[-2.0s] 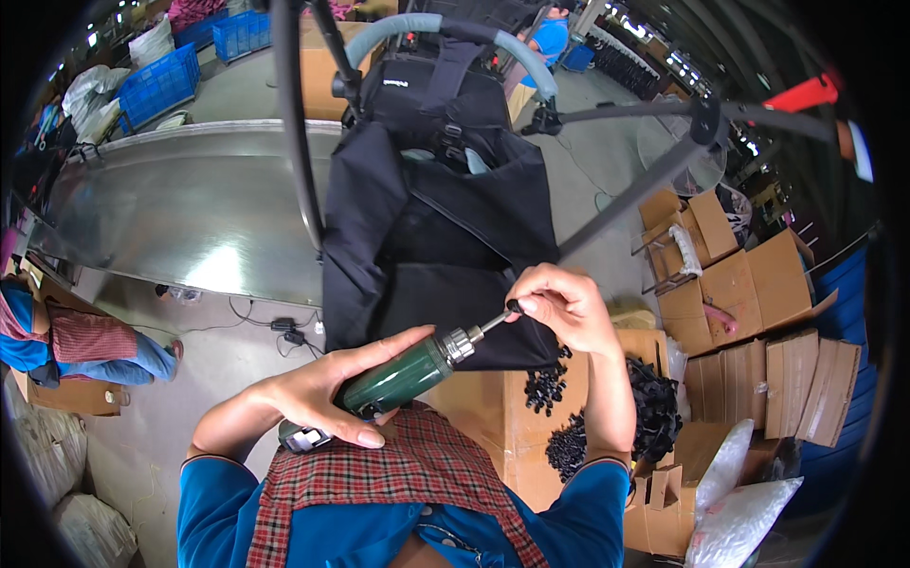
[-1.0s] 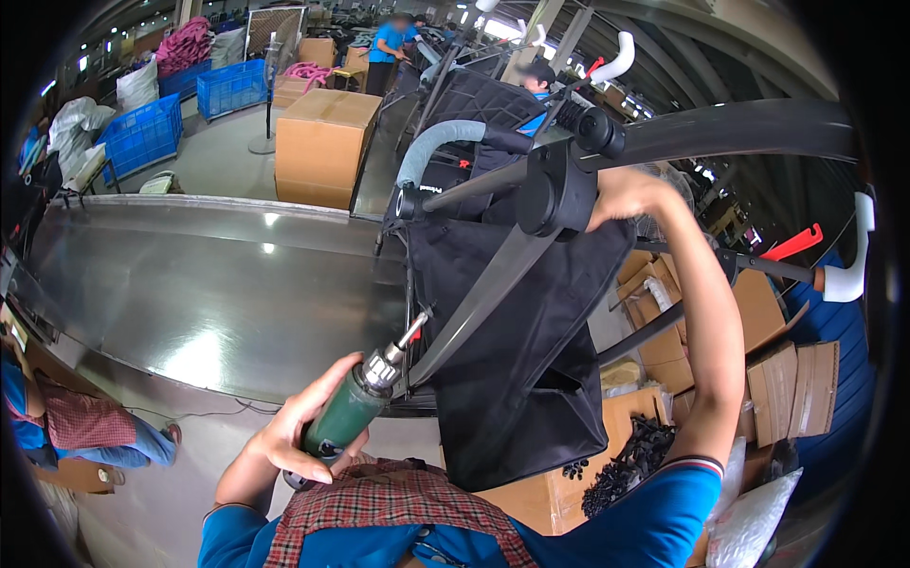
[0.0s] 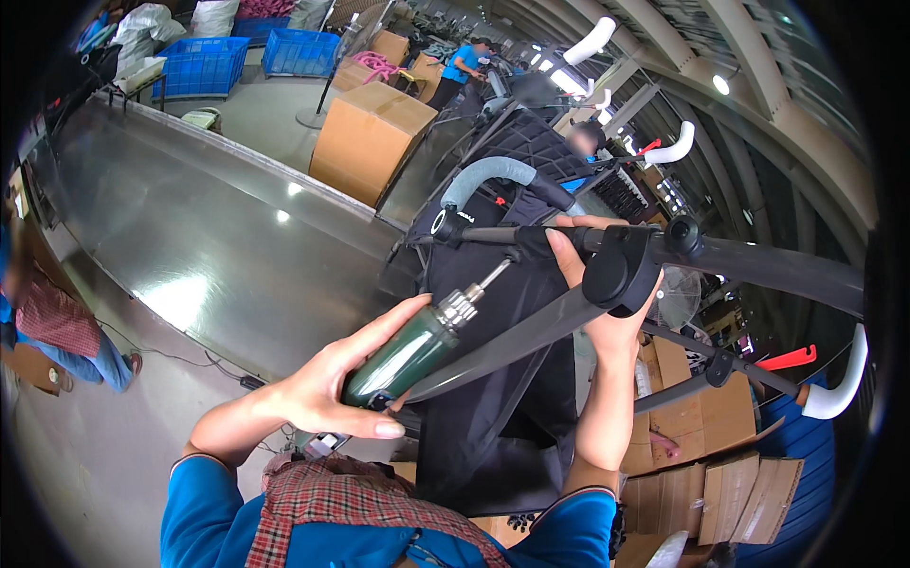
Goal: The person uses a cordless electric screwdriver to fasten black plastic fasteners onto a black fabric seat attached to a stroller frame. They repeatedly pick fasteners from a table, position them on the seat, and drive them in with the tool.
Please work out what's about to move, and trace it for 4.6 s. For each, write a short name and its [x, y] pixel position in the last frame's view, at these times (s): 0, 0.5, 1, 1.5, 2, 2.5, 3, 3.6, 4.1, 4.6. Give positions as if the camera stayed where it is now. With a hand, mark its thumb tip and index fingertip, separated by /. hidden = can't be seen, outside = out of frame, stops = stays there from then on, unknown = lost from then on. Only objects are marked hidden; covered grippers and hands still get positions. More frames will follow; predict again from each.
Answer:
green electric screwdriver: [401, 362] [441, 373] [466, 386] [291, 447] [285, 432] [315, 406] [333, 390] [347, 427] [403, 472] [496, 518]
black stroller frame with fabric seat: [505, 327] [508, 334] [533, 348] [491, 333] [231, 189] [108, 116] stops
black stroller frame with fabric seat: [519, 142] [519, 142] [519, 142] [519, 142] [519, 142] [519, 142] [530, 177] [510, 304] [484, 297] [484, 297]
small black plastic fastener: [512, 257] [571, 266] hidden hidden hidden hidden hidden hidden hidden hidden
left hand: [398, 433]/[422, 298] [436, 432]/[480, 309] [444, 420]/[493, 326] [301, 428]/[296, 400] [293, 437]/[288, 419] [325, 405]/[316, 397] [345, 389]/[330, 385] [354, 437]/[356, 419] [416, 481]/[412, 459] [509, 534]/[501, 507]
right hand: [548, 239]/[567, 233] [580, 262]/[575, 234] [576, 281]/[577, 236] [557, 353]/[540, 344] [333, 252]/[324, 249] [458, 232]/[464, 244] [480, 237]/[473, 244] [424, 383]/[434, 377] [521, 535]/[527, 535] [528, 532]/[530, 532]

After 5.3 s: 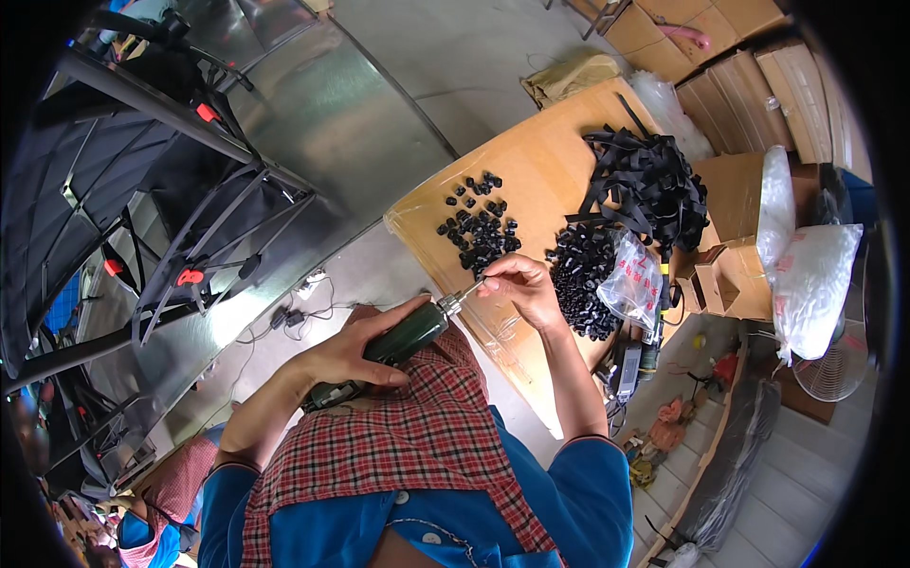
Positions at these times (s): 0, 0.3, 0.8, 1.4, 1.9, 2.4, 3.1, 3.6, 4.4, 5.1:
green electric screwdriver: [394, 341] [397, 348] [391, 348] [348, 347] [210, 380] [161, 406] [165, 389] [138, 310] [144, 290] [162, 338]
black stroller frame with fabric seat: [128, 192] [128, 192] [128, 192] [128, 192] [128, 192] [128, 192] [144, 140] [140, 147] [135, 152] [135, 177]
small black plastic fastener: hidden hidden hidden [462, 208] [214, 238] [127, 299] [114, 311] [103, 237] hidden hidden
left hand: [404, 387]/[421, 301] [407, 386]/[429, 303] [404, 385]/[418, 300] [360, 385]/[365, 292] [222, 419]/[206, 321] [170, 437]/[147, 350] [169, 416]/[151, 344] [137, 309]/[129, 288] [145, 286]/[131, 273] [158, 358]/[156, 297]
right hand: [488, 283]/[486, 275] [489, 294]/[486, 286] [544, 256]/[539, 248] [467, 216]/[467, 205] [226, 242]/[214, 233] [132, 291]/[116, 282] [121, 251]/[141, 220] [122, 227]/[123, 221] [126, 221]/[129, 219] [165, 261]/[161, 256]

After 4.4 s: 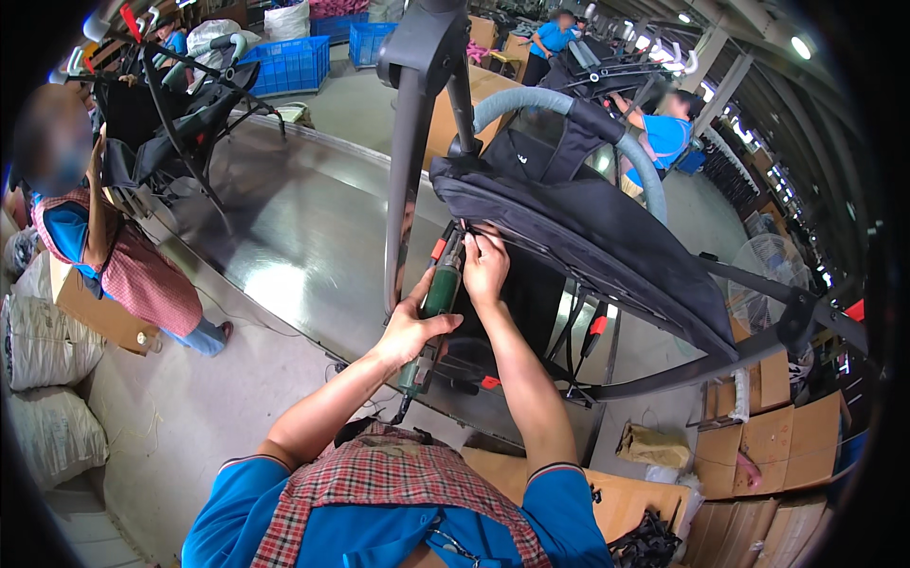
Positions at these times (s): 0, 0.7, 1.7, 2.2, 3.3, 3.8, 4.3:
green electric screwdriver: [437, 305] [417, 359] [533, 499] [491, 464] [529, 386] [558, 359] [561, 362]
black stroller frame with fabric seat: [547, 241] [540, 264] [540, 264] [540, 264] [540, 257] [529, 253] [542, 251]
small black plastic fastener: hidden hidden [594, 475] [579, 449] [596, 333] [589, 302] hidden
left hand: [459, 322]/[433, 269] [416, 378]/[435, 322] [518, 536]/[561, 475] [478, 498]/[525, 443] [543, 418]/[542, 347] [580, 387]/[561, 325] [580, 389]/[564, 325]
right hand: [468, 236]/[467, 234] [495, 343]/[496, 336] [598, 477]/[595, 475] [585, 448]/[580, 446] [587, 300]/[592, 290] [573, 297]/[581, 284] [586, 310]/[587, 297]

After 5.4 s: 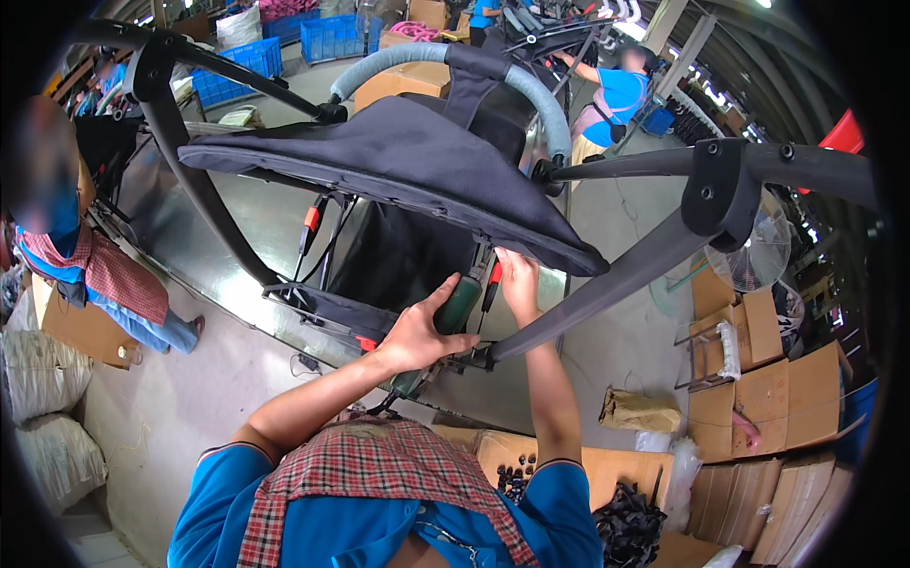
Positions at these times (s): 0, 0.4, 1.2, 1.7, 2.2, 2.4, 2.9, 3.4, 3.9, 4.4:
green electric screwdriver: [449, 317] [448, 320] [449, 314] [453, 296] [217, 263] [280, 251] [270, 279] [306, 364] [354, 450] [357, 469]
black stroller frame with fabric seat: [419, 206] [419, 209] [417, 207] [427, 188] [416, 217] [406, 199] [414, 227] [399, 284] stops
left hand: [474, 342]/[452, 277] [467, 349]/[449, 276] [465, 336]/[454, 279] [458, 331]/[454, 275] [220, 222]/[230, 207] [308, 218]/[312, 232] [323, 221]/[324, 233] [269, 322]/[268, 317] [362, 470]/[378, 432] [364, 497]/[387, 445]
right hand: [500, 249]/[501, 240] [498, 249]/[499, 239] [499, 247]/[500, 241] [511, 247]/[511, 238] [504, 263]/[498, 258] [509, 261]/[498, 263] [509, 256]/[503, 264] [570, 442]/[574, 437] [541, 477]/[544, 477] [549, 479]/[552, 475]

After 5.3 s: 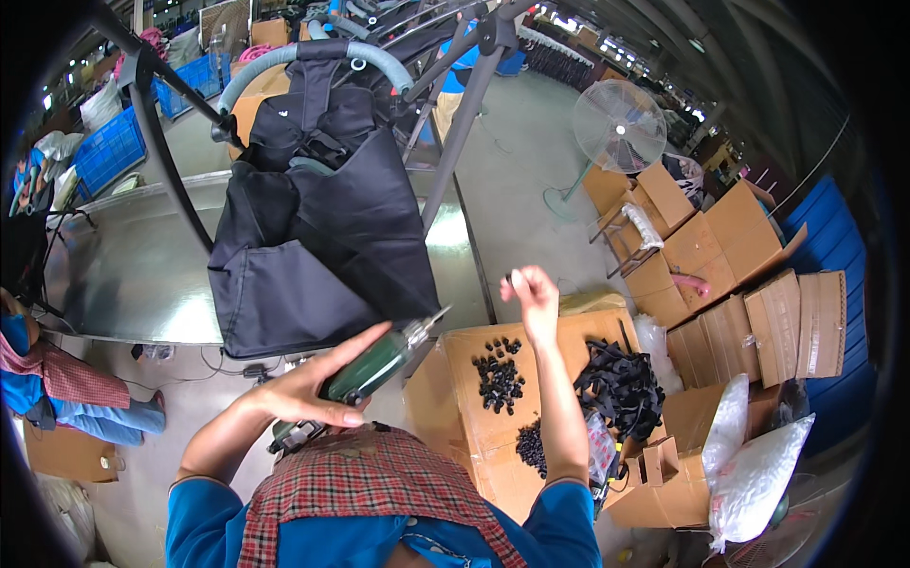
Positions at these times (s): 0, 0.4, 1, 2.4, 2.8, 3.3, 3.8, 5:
green electric screwdriver: [363, 373] [285, 345] [185, 306] [135, 263] [143, 220] [145, 205] [155, 228] [252, 335]
black stroller frame with fabric seat: [327, 213] [327, 213] [327, 213] [238, 162] [279, 166] [319, 172] [57, 230] [57, 230]
black stroller frame with fabric seat: hidden hidden hidden [171, 57] [171, 57] [171, 57] hidden [349, 84]
small black plastic fastener: [509, 278] [393, 244] [264, 220] [165, 163] [170, 106] [169, 86] hidden hidden
left hand: [363, 424]/[381, 326] [291, 411]/[308, 287] [178, 361]/[210, 262] [117, 311]/[152, 222] [145, 265]/[153, 172] [151, 244]/[154, 150] [135, 246]/[173, 181] [254, 332]/[250, 334]
right hand: [516, 275]/[512, 285] [404, 221]/[393, 235] [263, 202]/[272, 215] [184, 101]/[179, 76] [205, 79]/[202, 60] [218, 74]/[200, 59] [305, 82]/[300, 44] [362, 174]/[374, 179]

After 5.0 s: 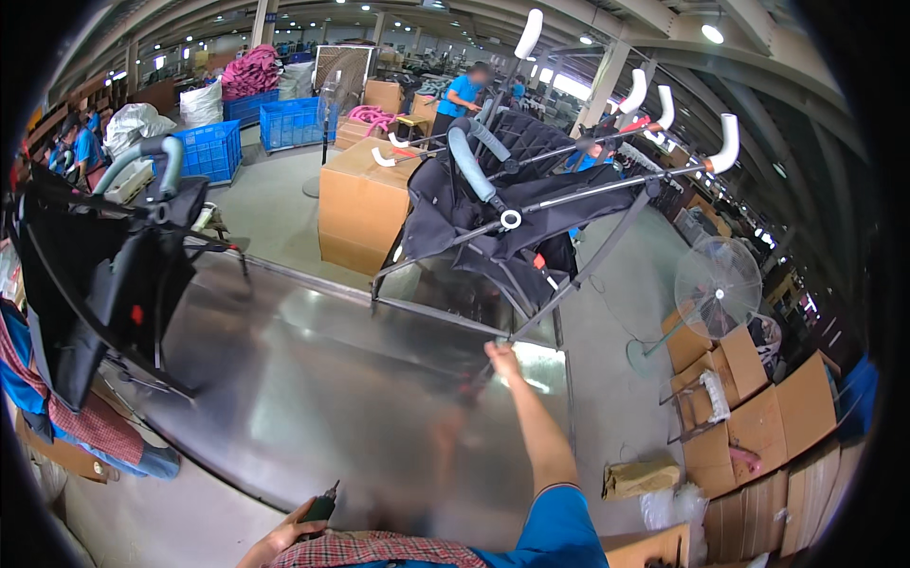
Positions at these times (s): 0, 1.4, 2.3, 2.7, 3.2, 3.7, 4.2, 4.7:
green electric screwdriver: [317, 514] [331, 473] [361, 453] [319, 488] outside outside outside outside
black stroller frame with fabric seat: [491, 220] [489, 411] [511, 431] [483, 504] [497, 556] stops
left hand: [323, 524]/[312, 502] [373, 434]/[374, 425] [396, 421]/[391, 435] [377, 441]/[371, 431] outside/[339, 556] outside outside outside
right hand: [481, 342]/[490, 345] [585, 558]/[601, 543] [574, 442]/[564, 442] [562, 467]/[553, 471] outside outside outside outside

